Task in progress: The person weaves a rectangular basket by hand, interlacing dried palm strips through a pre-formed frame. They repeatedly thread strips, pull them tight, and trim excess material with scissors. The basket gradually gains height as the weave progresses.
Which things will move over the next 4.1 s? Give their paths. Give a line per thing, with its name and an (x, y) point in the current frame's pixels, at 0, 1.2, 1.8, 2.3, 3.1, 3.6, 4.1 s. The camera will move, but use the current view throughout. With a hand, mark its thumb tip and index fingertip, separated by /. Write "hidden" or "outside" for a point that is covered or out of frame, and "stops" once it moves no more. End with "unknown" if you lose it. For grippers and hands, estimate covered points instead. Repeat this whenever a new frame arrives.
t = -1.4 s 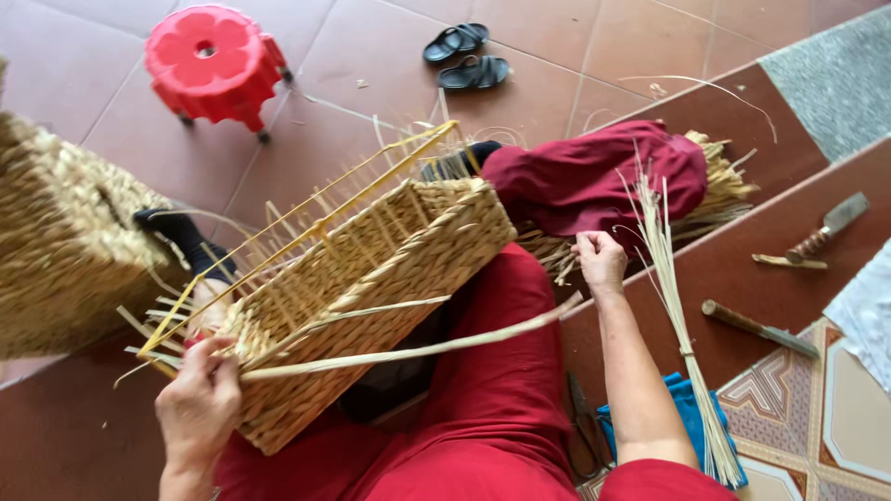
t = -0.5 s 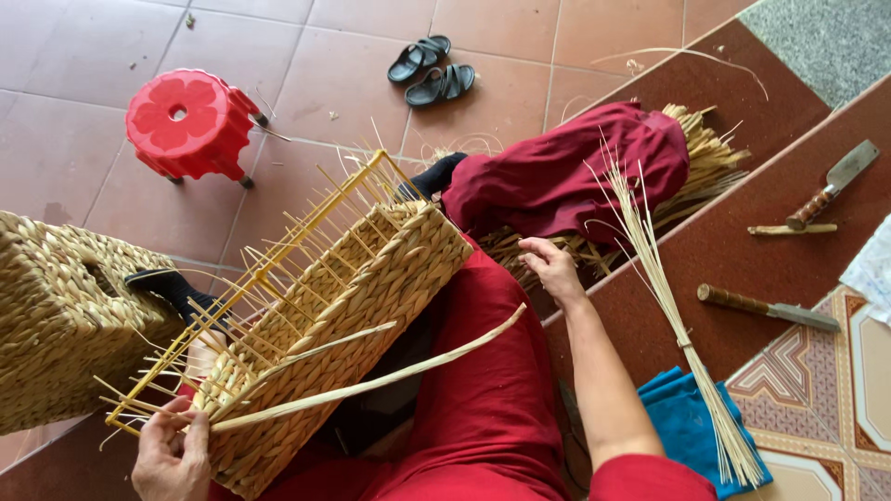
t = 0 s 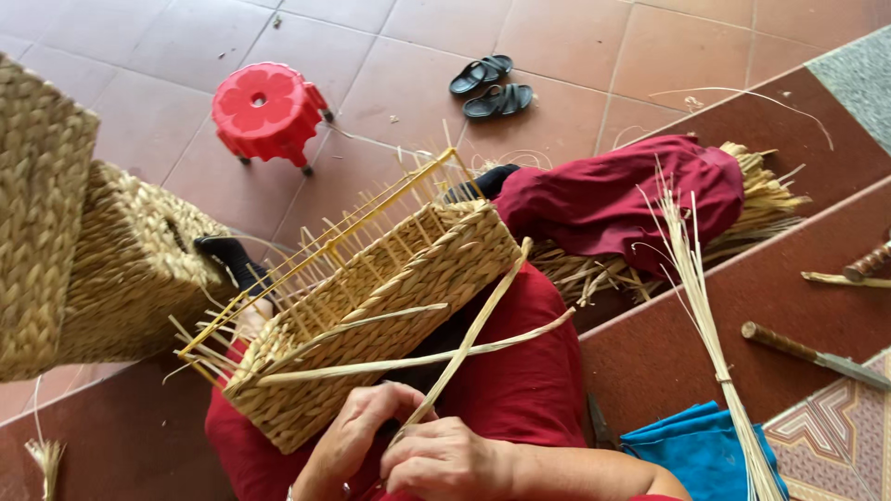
unfinished woven basket with yellow frame: (355, 306) (368, 285) (344, 286) (344, 287) (326, 291) (336, 285) (339, 286)
dried palm strip: (466, 341) hidden (382, 293) (395, 295) (355, 249) (344, 314) (366, 300)
left hand: (395, 409)/(415, 417) (243, 383)/(229, 367) (247, 381)/(242, 376) (250, 349)/(234, 343) (272, 365)/(271, 343) (248, 351)/(245, 346) (262, 329)/(235, 309)
right hand: (394, 485)/(398, 483) (439, 195)/(438, 184) (256, 349)/(263, 343) (260, 356)/(258, 344) (246, 332)/(258, 324) (275, 325)/(296, 310) (283, 333)/(294, 319)

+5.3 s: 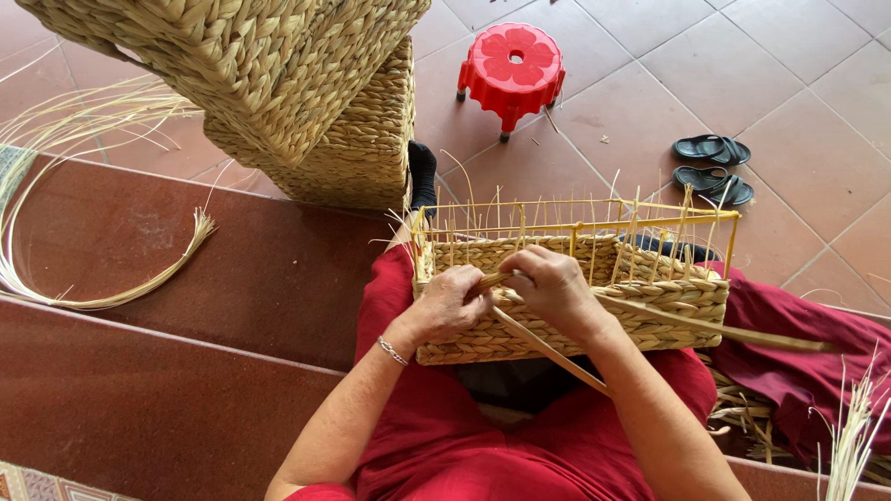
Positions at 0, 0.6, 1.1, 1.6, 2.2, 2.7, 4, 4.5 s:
unfinished woven basket with yellow frame: (571, 289) (578, 298) (528, 310) (517, 293) (575, 322) stops
dried palm strip: (668, 319) (675, 341) (617, 329) (576, 316) (673, 335) stops
tied bundle of thin pale sticks: (849, 452) (849, 452) (849, 452) outside outside (884, 496) (801, 453) outside
single thin pale stick: hidden hidden hidden hidden hidden hidden (753, 440) (634, 346)
left hand: (488, 299)/(484, 289) (482, 287)/(480, 286) (475, 291)/(469, 281) (465, 289)/(450, 267) (725, 433)/(731, 427) (728, 379)/(727, 382) (616, 293)/(628, 302) (537, 214)/(546, 224)
right hand: (507, 276)/(506, 268) (509, 295)/(534, 300) (758, 407)/(769, 411) outside (794, 490)/(795, 484) (758, 464)/(786, 467) (767, 468)/(792, 472) outside

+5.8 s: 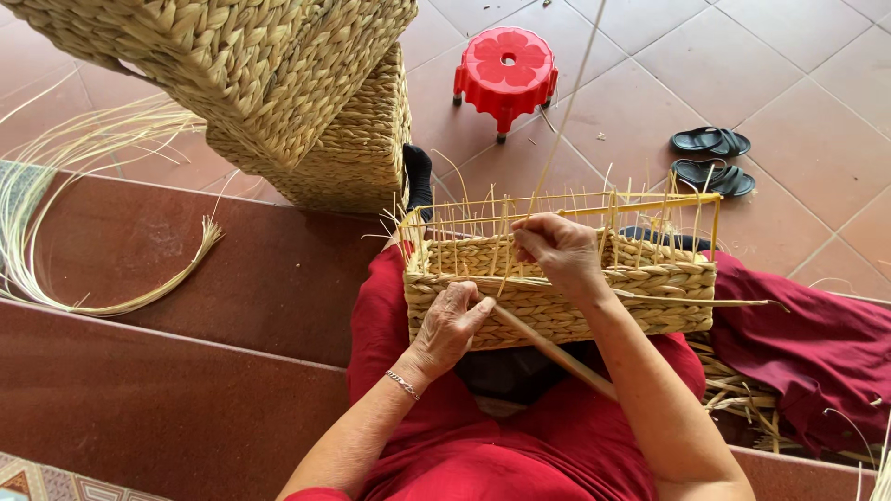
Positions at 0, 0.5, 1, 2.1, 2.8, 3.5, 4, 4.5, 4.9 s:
unfinished woven basket with yellow frame: (560, 278) (558, 275) (560, 274) (561, 277) (558, 280) (558, 282) (548, 292) (556, 314) (567, 313)
single thin pale stick: (553, 153) (527, 156) (490, 141) (456, 128) (456, 128) (456, 128) hidden hidden hidden
left hand: (475, 312)/(492, 298) (481, 311)/(492, 299) (456, 278)/(453, 262) (475, 270)/(471, 258) (481, 285)/(499, 265) (482, 287)/(488, 279) (479, 276)/(481, 243) (466, 297)/(463, 260) (427, 258)/(425, 241)
right hand: (519, 233)/(514, 226) (507, 226)/(504, 224) (469, 236)/(468, 236) (515, 266)/(533, 270) (522, 261)/(528, 258) (506, 273)/(538, 274) (589, 308)/(602, 311) outside outside

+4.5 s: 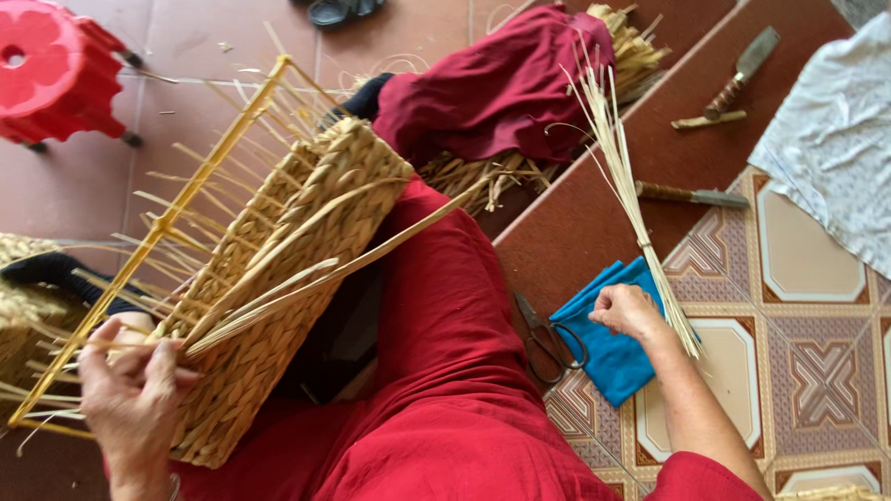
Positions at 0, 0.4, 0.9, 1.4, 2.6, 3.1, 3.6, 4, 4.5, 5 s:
unfinished woven basket with yellow frame: (237, 278) (236, 272) (202, 275) (202, 275) (202, 275) (202, 275) (202, 275) (202, 275) (202, 275) (204, 266)
single thin pale stick: hidden hidden outside outside outside (296, 263) (465, 202) (540, 235) (582, 231) (487, 256)
black scissors: (546, 338) (530, 325) (499, 215) (130, 257) (376, 216) (572, 264) (550, 283) stops
left hand: (169, 344)/(120, 320) (67, 366)/(42, 356) (44, 288)/(23, 286) (20, 253)/(17, 248) (21, 334)/outside (325, 313)/(326, 303) (424, 302)/(426, 295) (406, 327)/(407, 304) (277, 375)/(274, 355) (141, 354)/(124, 341)
right hand: (585, 311)/(597, 314) (529, 345)/(536, 322) (476, 229)/(481, 187) (168, 270)/(134, 216) (375, 207)/(375, 171) (552, 252)/(569, 248) (497, 265)/(487, 246) (526, 241)/(522, 233) (546, 247)/(569, 235) (263, 306)/(249, 300)

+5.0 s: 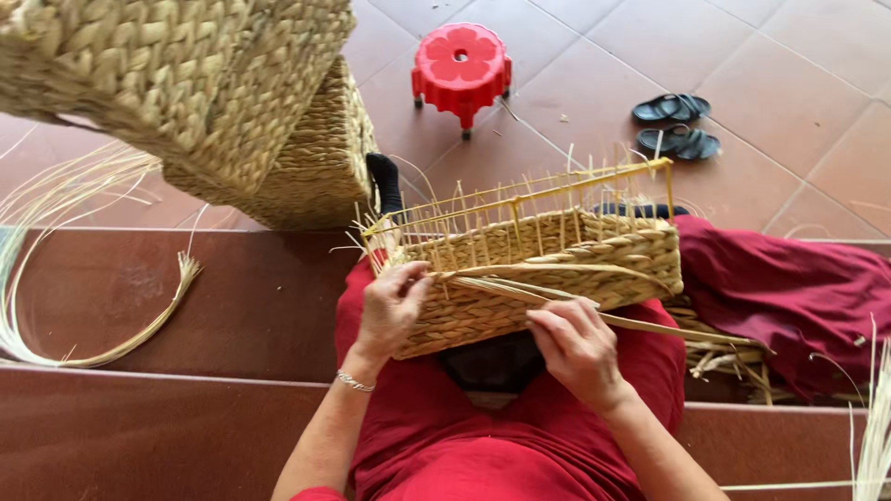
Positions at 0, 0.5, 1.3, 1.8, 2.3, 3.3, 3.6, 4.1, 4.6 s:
left hand: (427, 280)/(426, 265) (478, 251)/(467, 253) (481, 291)/(464, 281) (474, 273)/(469, 270) (474, 245)/(468, 224) (488, 270)/(487, 254) (481, 263)/(478, 260) (472, 263)/(471, 259) (469, 270)/(464, 263)
right hand: (529, 322)/(533, 312) (506, 296)/(506, 291) (498, 252)/(505, 256) (480, 255)/(503, 250) (496, 265)/(510, 259) (511, 257)/(528, 258) (501, 263)/(523, 259) (745, 313)/(738, 314) (708, 361)/(702, 355)

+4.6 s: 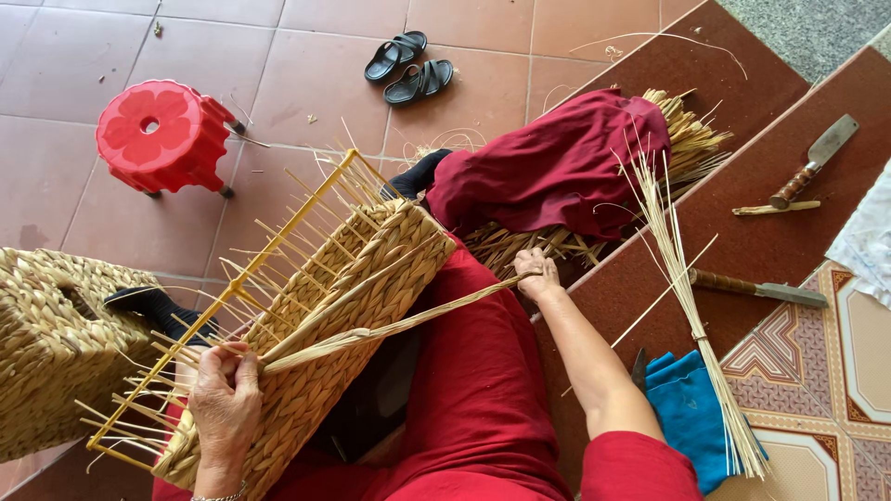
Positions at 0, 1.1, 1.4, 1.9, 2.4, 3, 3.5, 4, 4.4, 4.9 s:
unfinished woven basket with yellow frame: (290, 334) (279, 344) (279, 344) (279, 344) (279, 344) (276, 313) (272, 313) (275, 311) stops
dried palm strip: hidden (477, 334) (467, 341) (452, 380) (580, 303) (425, 242) (385, 212) (408, 223) (402, 214) (383, 178)
left hand: (251, 353)/(243, 350) (350, 401)/(362, 398) (387, 425)/(392, 432) (364, 474)/(366, 468) (288, 393)/(288, 378) (253, 344)/(245, 343) (261, 367)/(253, 370) (243, 317)/(213, 298) (265, 315)/(271, 295) (306, 326)/(285, 329)
right hand: (516, 263)/(511, 259) (426, 447)/(415, 440) (420, 437)/(413, 437) (511, 277)/(514, 289) (648, 167)/(648, 153) (279, 315)/(290, 306) (264, 337)/(281, 318) (284, 331)/(288, 313) (314, 307)/(308, 304) (287, 292)/(290, 291)

